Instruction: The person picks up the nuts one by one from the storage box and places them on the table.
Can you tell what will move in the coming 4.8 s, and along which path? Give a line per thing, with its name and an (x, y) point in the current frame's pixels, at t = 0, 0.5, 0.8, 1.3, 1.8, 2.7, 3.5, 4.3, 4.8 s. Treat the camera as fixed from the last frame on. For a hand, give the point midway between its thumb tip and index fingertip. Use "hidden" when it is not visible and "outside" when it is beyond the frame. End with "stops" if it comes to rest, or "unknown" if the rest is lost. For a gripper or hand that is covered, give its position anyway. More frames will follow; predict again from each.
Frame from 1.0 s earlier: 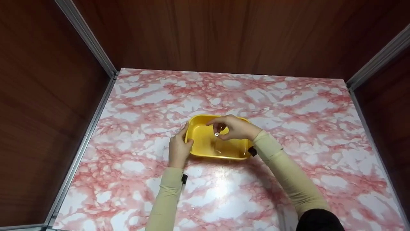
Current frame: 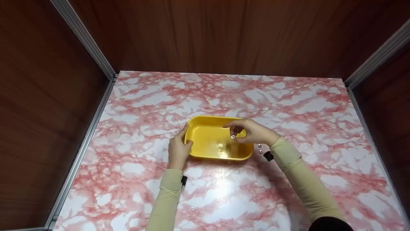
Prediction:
small silver metal nut: (233, 137) (242, 139) (247, 141) (255, 143) (261, 149) (267, 158) (262, 160) stops
right hand: (232, 132) (241, 134) (245, 135) (254, 137) (260, 143) (266, 153) (262, 156) stops

